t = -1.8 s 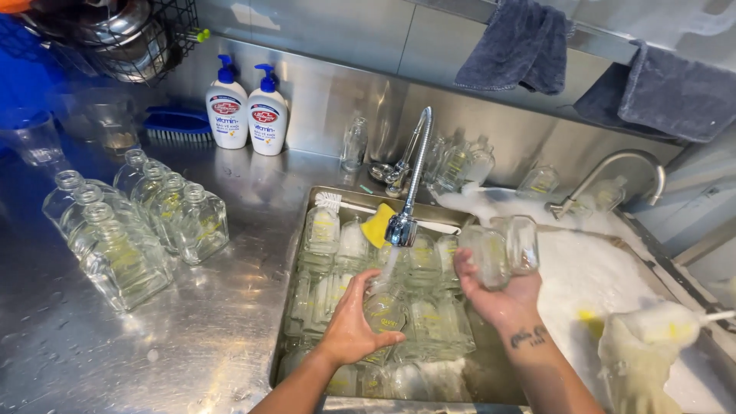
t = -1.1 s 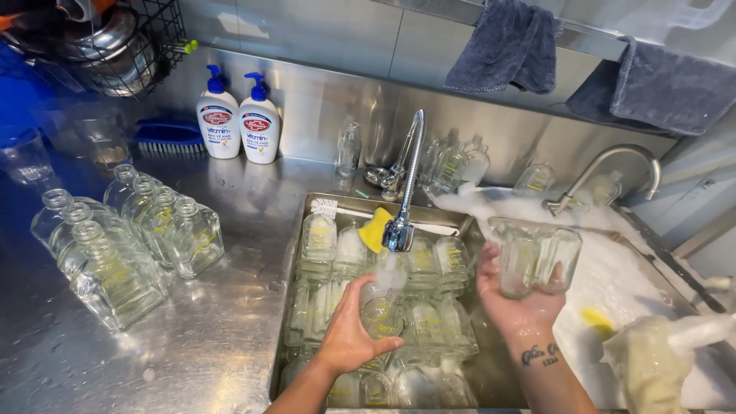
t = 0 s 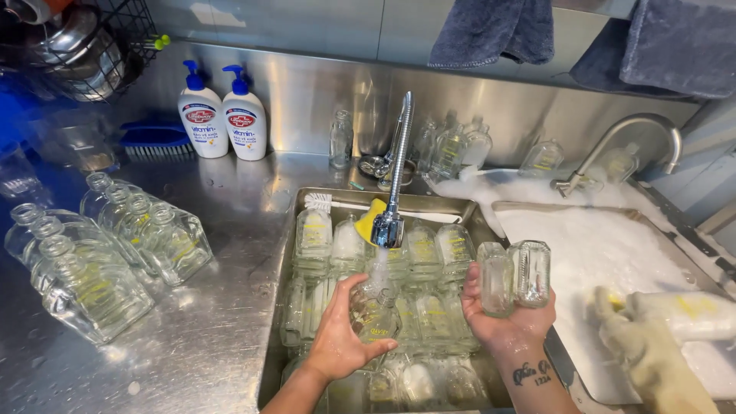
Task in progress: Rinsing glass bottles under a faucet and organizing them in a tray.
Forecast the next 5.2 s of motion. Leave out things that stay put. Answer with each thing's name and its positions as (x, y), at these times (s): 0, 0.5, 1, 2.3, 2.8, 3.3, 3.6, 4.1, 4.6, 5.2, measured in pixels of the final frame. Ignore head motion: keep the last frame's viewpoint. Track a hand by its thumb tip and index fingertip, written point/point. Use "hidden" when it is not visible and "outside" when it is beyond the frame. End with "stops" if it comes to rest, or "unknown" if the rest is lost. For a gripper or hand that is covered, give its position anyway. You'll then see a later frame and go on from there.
pair of clear glass bottles: (374, 315) (371, 310) (369, 310) (369, 312) (375, 293) (380, 331) (302, 283) (323, 258) (329, 250) (333, 248)
pair of clear glass bottles: (514, 276) (495, 288) (495, 284) (474, 277) (472, 281) (458, 284) (384, 315) (376, 323) (377, 330) (378, 331)
left hand: (396, 344)/(368, 278) (390, 333)/(360, 276) (389, 335)/(358, 277) (389, 335)/(357, 277) (393, 315)/(366, 270) (352, 349)/(401, 311) (279, 320)/(349, 277) (308, 282)/(377, 258) (318, 265)/(376, 260) (338, 254)/(384, 262)
right hand: (533, 279)/(491, 261) (523, 295)/(470, 278) (521, 295)/(464, 283) (507, 268)/(486, 282) (487, 269)/(486, 261) (472, 319)/(460, 273) (371, 348)/(391, 281) (364, 348)/(372, 290) stops

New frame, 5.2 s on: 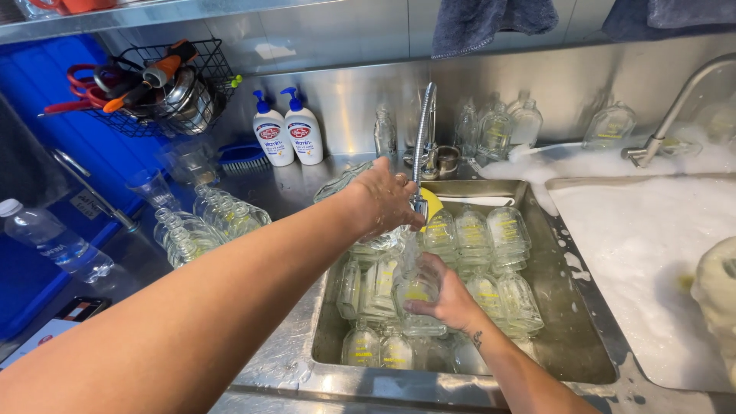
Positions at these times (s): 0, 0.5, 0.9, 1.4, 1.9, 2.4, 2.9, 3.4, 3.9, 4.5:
pair of clear glass bottles: (363, 216) (366, 215) (369, 215) (367, 212) (368, 196) (352, 199) (338, 215) (410, 280) (404, 277) (338, 249)
pair of clear glass bottles: (419, 294) (416, 296) (417, 295) (416, 293) (418, 291) (415, 289) (419, 290) (482, 268) (482, 257) (421, 294)
left hand: (367, 221)/(410, 227) (369, 217)/(414, 227) (371, 217)/(415, 228) (379, 219)/(413, 230) (400, 216)/(412, 220) (391, 250)/(410, 230) (376, 252)/(391, 236) (420, 269)/(401, 242) (415, 275)/(409, 233) (378, 293)/(383, 287)
right hand: (404, 309)/(416, 264) (402, 311)/(416, 265) (400, 310)/(412, 263) (406, 309)/(428, 265) (408, 305)/(424, 261) (404, 304)/(417, 268) (406, 305)/(415, 259) (467, 248)/(510, 228) (462, 255)/(502, 233) (413, 306)/(419, 256)

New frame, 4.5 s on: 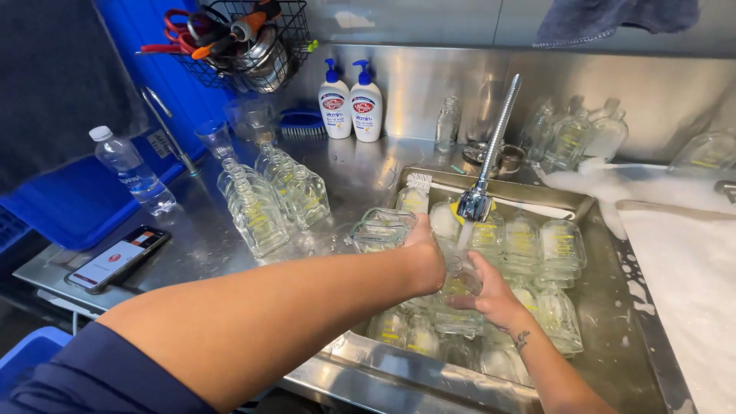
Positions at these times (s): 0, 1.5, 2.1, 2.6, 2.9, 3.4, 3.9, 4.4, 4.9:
pair of clear glass bottles: (383, 232) (265, 212) stops
pair of clear glass bottles: (458, 293) (459, 291) (458, 281) (449, 272) (454, 271) (451, 271) (449, 273) (444, 274) (443, 274)
pair of clear glass bottles: (550, 320) (550, 320) (550, 320) (550, 320) (550, 320) (539, 314) (529, 308) (519, 298) (561, 245)
left hand: (420, 284)/(424, 278) (282, 221)/(219, 197) (477, 306)/(451, 251) (471, 287)/(439, 247) (473, 290)/(441, 247) (468, 290)/(441, 246) (469, 294)/(439, 248) stops
right hand: (448, 303)/(461, 255) (450, 298)/(471, 251) (449, 282)/(456, 250) (575, 299)/(574, 314) (568, 313)/(569, 329) (546, 305)/(546, 315) (506, 304)/(544, 305) (501, 294)/(525, 303) (565, 239)/(553, 250)

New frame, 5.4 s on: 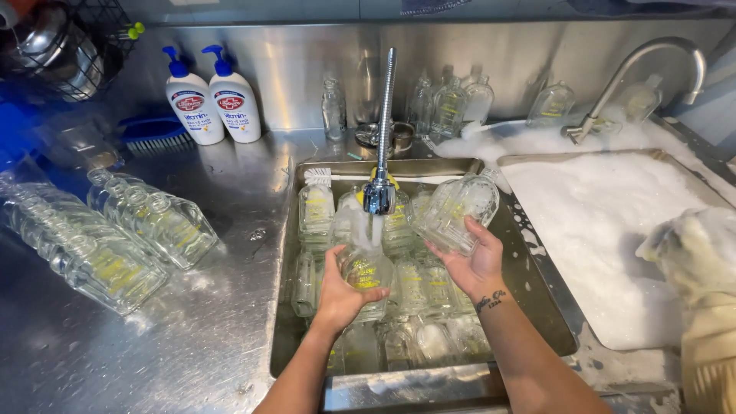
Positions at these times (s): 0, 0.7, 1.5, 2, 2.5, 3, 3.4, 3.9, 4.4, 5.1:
pair of clear glass bottles: (367, 276) (366, 270) (306, 203) (310, 203) (317, 199) (320, 197) (318, 197) (320, 196) (321, 190) (336, 205)
pair of clear glass bottles: (459, 214) (477, 220) (378, 285) (381, 284) (378, 289) (381, 289) (381, 289) (382, 290) (383, 288) (380, 283)
left hand: (389, 292)/(350, 248) (356, 275)/(380, 247) (320, 219)/(352, 198) (339, 216)/(361, 201) (352, 212)/(374, 197) (356, 213)/(377, 199) (356, 212)/(376, 199) (356, 212)/(376, 201) (357, 217)/(380, 203) (352, 259)/(373, 244)
right hand: (465, 222)/(454, 215) (461, 226)/(490, 216) (376, 317)/(377, 253) (377, 313)/(378, 247) (374, 315)/(376, 257) (373, 317)/(376, 254) (375, 320)/(375, 255) (372, 317)/(372, 256) (371, 316)/(371, 251) (371, 304)/(382, 248)

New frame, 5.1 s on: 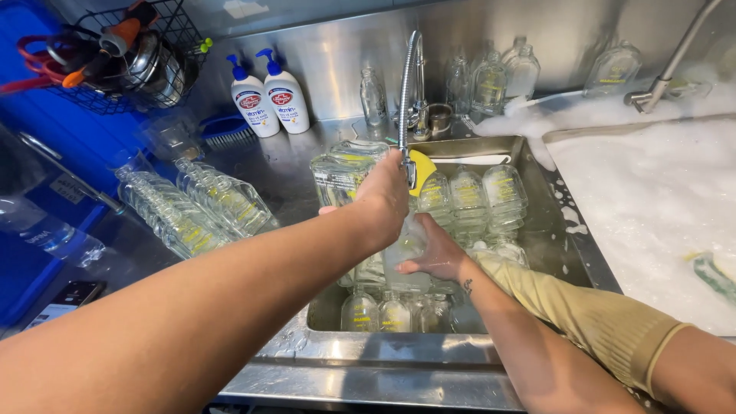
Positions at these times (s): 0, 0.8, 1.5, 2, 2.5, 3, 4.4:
pair of clear glass bottles: (350, 176) (334, 191) (315, 225) (302, 246) (206, 261) (205, 242) (205, 242)
left hand: (363, 223)/(386, 212) (380, 222)/(405, 215) (347, 257)/(371, 255) (304, 286)/(315, 215) (235, 266)/(168, 248) (226, 232)/(147, 233) (402, 239)/(374, 221)

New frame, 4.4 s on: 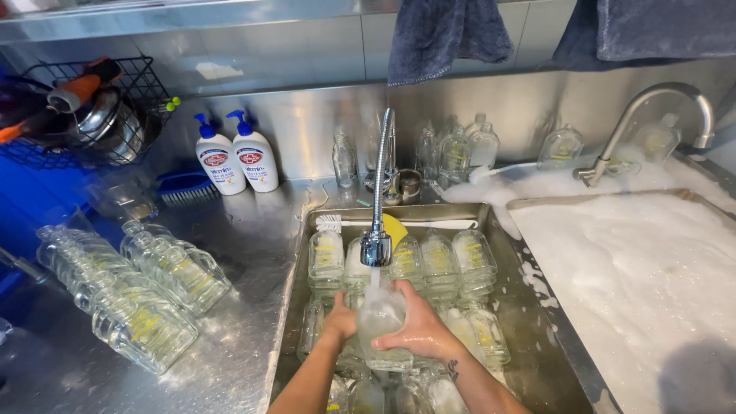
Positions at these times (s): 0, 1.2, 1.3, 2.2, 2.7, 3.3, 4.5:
pair of clear glass bottles: (384, 328) (384, 331) (384, 332) (383, 342) stops
pair of clear glass bottles: (325, 322) (308, 302) stops
left hand: (377, 313)/(346, 290) (283, 284)/(302, 277) (280, 283)/(296, 278) (278, 284)/(298, 280) (281, 284)/(300, 279) (281, 284)/(299, 278) (286, 285)/(307, 279)
right hand: (372, 345)/(388, 288) (373, 347)/(388, 285) (372, 348)/(389, 285) (372, 368)/(377, 293) (368, 368)/(370, 298) (374, 368)/(392, 287) (376, 366)/(389, 298)

